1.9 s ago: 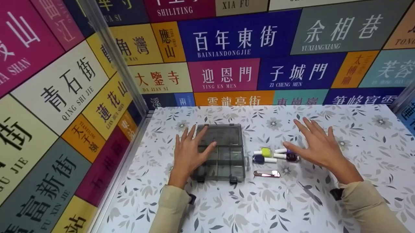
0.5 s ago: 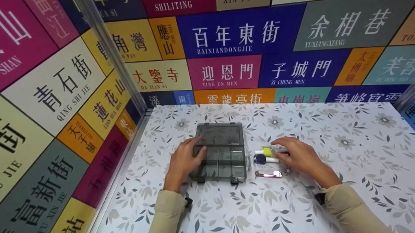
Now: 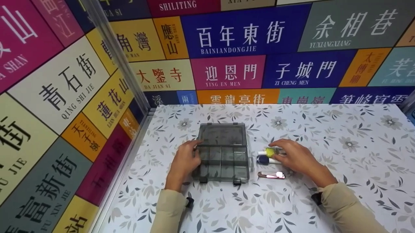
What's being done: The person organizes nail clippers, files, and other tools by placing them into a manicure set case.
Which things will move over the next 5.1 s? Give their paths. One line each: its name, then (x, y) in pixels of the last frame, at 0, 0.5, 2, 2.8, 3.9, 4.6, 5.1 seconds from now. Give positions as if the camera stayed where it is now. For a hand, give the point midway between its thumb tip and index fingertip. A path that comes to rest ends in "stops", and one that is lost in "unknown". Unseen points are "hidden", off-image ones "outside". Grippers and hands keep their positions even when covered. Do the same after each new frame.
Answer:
yellow-green nail polish bottle: (267, 152) (267, 152) (265, 147) (247, 146) (218, 152) (212, 151) (211, 155)
right hand: (274, 148) (273, 149) (269, 144) (252, 144) (222, 149) (217, 148) (217, 146)

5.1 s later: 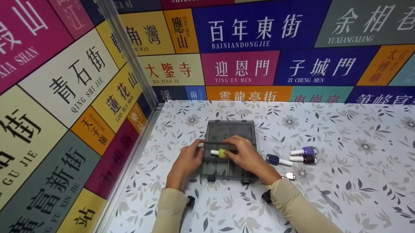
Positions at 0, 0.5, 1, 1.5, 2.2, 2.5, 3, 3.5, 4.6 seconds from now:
right hand: (226, 144) (233, 148) (247, 146) (260, 145) (272, 152) (275, 154) stops

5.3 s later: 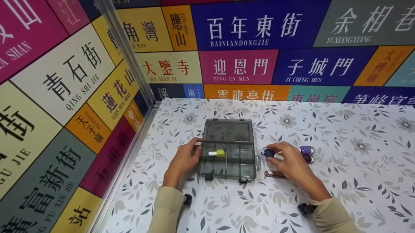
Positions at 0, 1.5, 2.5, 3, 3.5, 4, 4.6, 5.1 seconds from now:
navy blue nail polish bottle: (272, 154) (249, 151) (233, 154) (227, 154) (225, 154) (220, 154) (215, 154) (211, 154)
right hand: (271, 150) (247, 147) (232, 151) (228, 151) (226, 152) (222, 151) (216, 152) (220, 149)

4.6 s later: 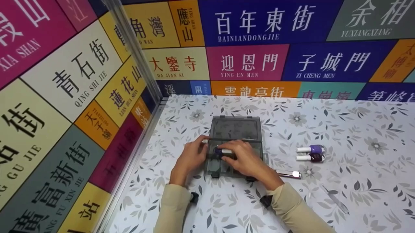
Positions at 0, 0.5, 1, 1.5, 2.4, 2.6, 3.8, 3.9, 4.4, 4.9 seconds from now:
right hand: (223, 150) (227, 147) (232, 153) (238, 151) (258, 147) (263, 146) (290, 144) (292, 144) (300, 145) (307, 144)

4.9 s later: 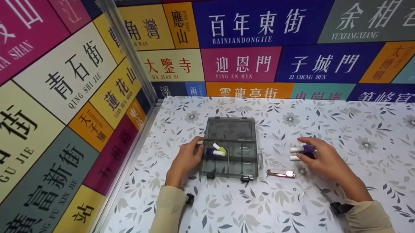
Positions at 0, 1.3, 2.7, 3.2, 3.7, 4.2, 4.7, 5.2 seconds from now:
right hand: (300, 144) (306, 146) (309, 146) (310, 147) (310, 147) (310, 147) (309, 145) (305, 145)

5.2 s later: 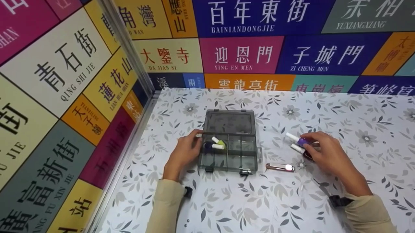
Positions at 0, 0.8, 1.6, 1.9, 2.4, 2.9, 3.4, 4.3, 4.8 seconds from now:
purple nail polish bottle: (300, 140) (287, 141) (278, 144) (272, 146) (267, 148) (264, 147) (257, 147) (248, 145) (244, 147)
right hand: (305, 139) (293, 140) (284, 144) (279, 146) (274, 147) (271, 147) (264, 146) (255, 143) (250, 145)

